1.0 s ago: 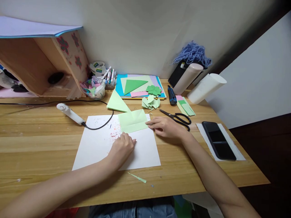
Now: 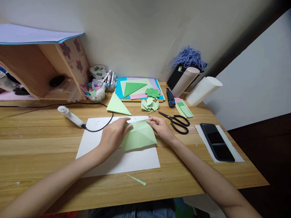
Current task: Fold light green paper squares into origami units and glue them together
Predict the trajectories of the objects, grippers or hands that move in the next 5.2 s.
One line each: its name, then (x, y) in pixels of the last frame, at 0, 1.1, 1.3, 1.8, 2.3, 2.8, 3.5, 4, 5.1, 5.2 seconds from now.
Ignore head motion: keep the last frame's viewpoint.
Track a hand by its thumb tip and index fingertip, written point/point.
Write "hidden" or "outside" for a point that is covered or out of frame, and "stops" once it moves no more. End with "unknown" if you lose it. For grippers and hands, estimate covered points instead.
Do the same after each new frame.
left hand: (130, 127)/(130, 121) (134, 134)/(139, 124) (134, 134)/(140, 125) (132, 136)/(140, 125) (135, 143)/(141, 133) (135, 138)/(134, 138) (129, 128)/(132, 128) (130, 133)/(138, 127) (134, 137)/(138, 128) (137, 140)/(137, 128)
right hand: (147, 121)/(148, 125) (143, 131)/(137, 129) (142, 131)/(137, 128) (147, 132)/(145, 135) (151, 132)/(159, 138) (142, 135)/(137, 129) (142, 134)/(137, 129) (141, 133)/(138, 131) (141, 133)/(137, 129) (139, 133)/(137, 128)

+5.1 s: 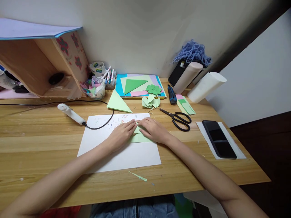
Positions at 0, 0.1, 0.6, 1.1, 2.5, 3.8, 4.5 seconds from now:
light green origami paper sheet: (137, 134) (138, 134) (137, 134) (137, 133) (136, 126) (137, 126) (139, 126)
left hand: (135, 134)/(139, 126) (138, 137)/(138, 125) (140, 144)/(136, 131) (134, 134)/(128, 140) (134, 131)/(131, 134) (134, 129)/(139, 122) (134, 133)/(140, 123)
right hand: (141, 130)/(137, 126) (140, 130)/(137, 126) (139, 131)/(134, 125) (138, 131)/(135, 124) (142, 129)/(144, 131) (142, 130)/(138, 130) (148, 130)/(146, 131)

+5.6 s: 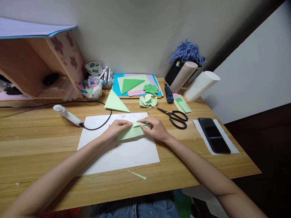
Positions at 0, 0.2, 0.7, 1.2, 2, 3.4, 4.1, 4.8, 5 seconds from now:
light green origami paper sheet: (134, 131) (134, 132) (134, 132) (135, 136) (135, 139) (137, 136) (137, 137) (136, 131) (136, 132)
left hand: (133, 124)/(135, 126) (134, 127)/(137, 126) (133, 126)/(137, 125) (136, 129)/(136, 132) (138, 133)/(135, 134) (133, 128)/(132, 133) (135, 131)/(131, 135) (133, 127)/(132, 129) (135, 127)/(134, 129)
right hand: (142, 126)/(137, 122) (143, 126)/(137, 123) (141, 126)/(137, 125) (138, 128)/(141, 133) (137, 129)/(139, 134) (136, 130)/(137, 130) stops

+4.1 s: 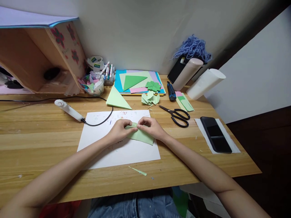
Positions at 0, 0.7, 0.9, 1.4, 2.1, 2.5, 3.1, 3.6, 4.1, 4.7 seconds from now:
left hand: (137, 128)/(132, 131) (135, 124)/(134, 126) (136, 124)/(135, 126) (137, 126)/(135, 128) (138, 128)/(136, 130) (138, 127)/(136, 129) (138, 128)/(136, 130) stops
right hand: (138, 126)/(139, 127) (140, 125)/(141, 124) (139, 125)/(141, 126) (144, 126)/(140, 127) (140, 127)/(140, 127) (144, 127)/(141, 128) (143, 128)/(141, 130) (143, 130)/(142, 131) stops

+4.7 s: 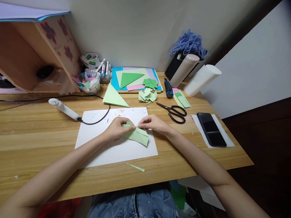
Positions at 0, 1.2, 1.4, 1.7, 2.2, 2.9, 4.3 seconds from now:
light green origami paper sheet: (136, 134) (136, 126) (136, 122) (136, 123) (135, 125) (134, 127) (135, 128)
left hand: (136, 127)/(134, 129) (131, 127)/(136, 126) (129, 133)/(136, 131) (130, 133)/(136, 132) (131, 127)/(134, 126) (132, 119)/(131, 123) (133, 123)/(132, 125)
right hand: (139, 128)/(139, 129) (141, 127)/(136, 126) (145, 131)/(138, 133) (147, 131)/(139, 133) (139, 129)/(136, 126) (136, 122)/(136, 122) (136, 122)/(137, 123)

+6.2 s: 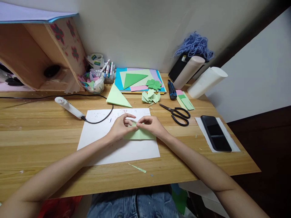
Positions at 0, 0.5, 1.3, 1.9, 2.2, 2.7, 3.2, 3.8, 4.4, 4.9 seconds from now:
left hand: (139, 128)/(136, 119) (137, 122)/(136, 123) (137, 122)/(136, 125) (137, 127)/(137, 122) (138, 127)/(137, 120) (137, 129)/(138, 118) (136, 123)/(135, 117) (135, 118)/(132, 127) (135, 129)/(134, 127) (134, 128)/(134, 128)

